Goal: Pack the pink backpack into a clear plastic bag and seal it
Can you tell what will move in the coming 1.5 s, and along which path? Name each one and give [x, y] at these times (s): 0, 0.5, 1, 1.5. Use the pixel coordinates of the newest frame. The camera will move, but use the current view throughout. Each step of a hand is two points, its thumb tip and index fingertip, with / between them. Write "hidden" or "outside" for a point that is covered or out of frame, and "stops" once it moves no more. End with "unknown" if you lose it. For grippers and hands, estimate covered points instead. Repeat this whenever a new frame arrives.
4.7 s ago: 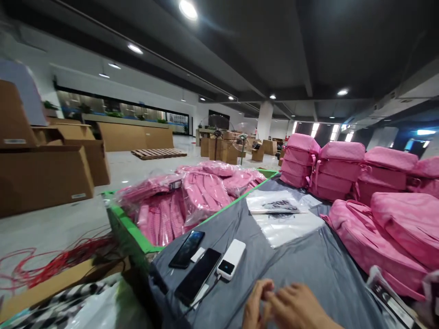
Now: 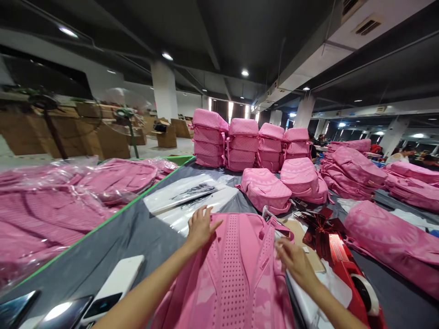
pink camouflage backpack: [233, 279] [227, 258] [237, 249] [253, 245]
left hand: [219, 220]/[215, 210] [260, 237]/[265, 229] unknown
right hand: [274, 248]/[271, 253] [260, 224]/[260, 221] [266, 246]/[267, 241] [282, 219]/[286, 221]

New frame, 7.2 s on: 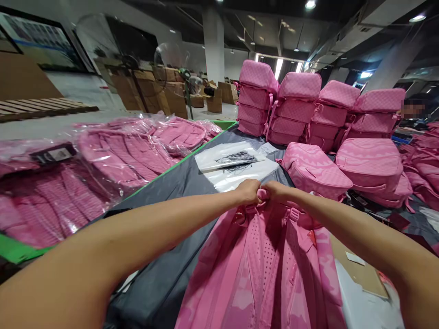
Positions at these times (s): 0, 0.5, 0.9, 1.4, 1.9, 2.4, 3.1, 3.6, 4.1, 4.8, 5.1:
pink camouflage backpack: [264, 272] [260, 270] [256, 267] [263, 268] [259, 268] [259, 264] [257, 270] [259, 268] [260, 279] [266, 240] [270, 243]
left hand: [258, 202]/[257, 195] [250, 206]/[249, 198] [244, 210]/[244, 201] [248, 202]/[249, 193] [248, 199]/[246, 196] [252, 207]/[252, 197] [249, 207]/[247, 201] [250, 205]/[249, 193] [266, 230]/[259, 211] [273, 280]/[265, 282] [270, 261]/[271, 255]
right hand: [266, 208]/[263, 198] [255, 211]/[254, 198] [249, 210]/[253, 201] [250, 205]/[248, 195] [257, 203]/[253, 195] [291, 218]/[290, 210] [276, 206]/[281, 203] [277, 200]/[280, 197] [273, 269]/[276, 242] [281, 221]/[279, 213] [260, 306]/[263, 300]

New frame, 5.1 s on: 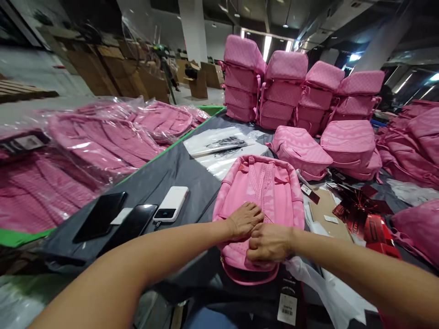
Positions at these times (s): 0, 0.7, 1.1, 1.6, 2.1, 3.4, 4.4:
pink camouflage backpack: [259, 212] [252, 228] [253, 243] [253, 241] [244, 241] [241, 205] [244, 244]
clear plastic bag: [226, 157] [226, 157] [226, 157] [226, 157] [226, 157] [230, 156] [228, 203]
left hand: [260, 227]/[261, 223] [251, 243]/[253, 224] [232, 247]/[240, 236] [233, 322]/[223, 299] [233, 245]/[231, 233] [250, 210]/[254, 191] [232, 223]/[236, 227]
right hand: [252, 256]/[254, 252] [252, 241]/[249, 238] [254, 209]/[255, 197] [255, 208]/[254, 196] [247, 211]/[250, 197] [231, 161]/[234, 161] [232, 233]/[223, 230]

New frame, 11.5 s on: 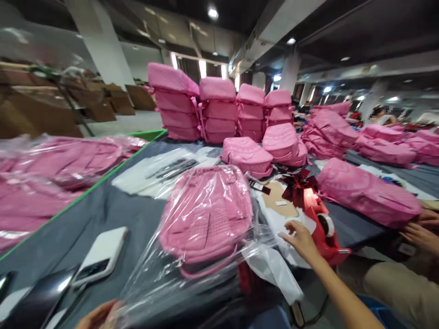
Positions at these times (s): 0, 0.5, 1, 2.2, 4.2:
clear plastic bag: hidden [200, 237] [200, 237] [200, 237] [219, 229]
white tissue paper sheet: [271, 267] [259, 261] [258, 276] [275, 305] [281, 243]
dark red hang tag: [248, 279] [252, 294] [252, 296] outside hidden
right hand: [279, 235]/[283, 237] [261, 277]/[261, 256] [262, 301]/[262, 275] outside/[286, 322] [294, 254]/[290, 248]

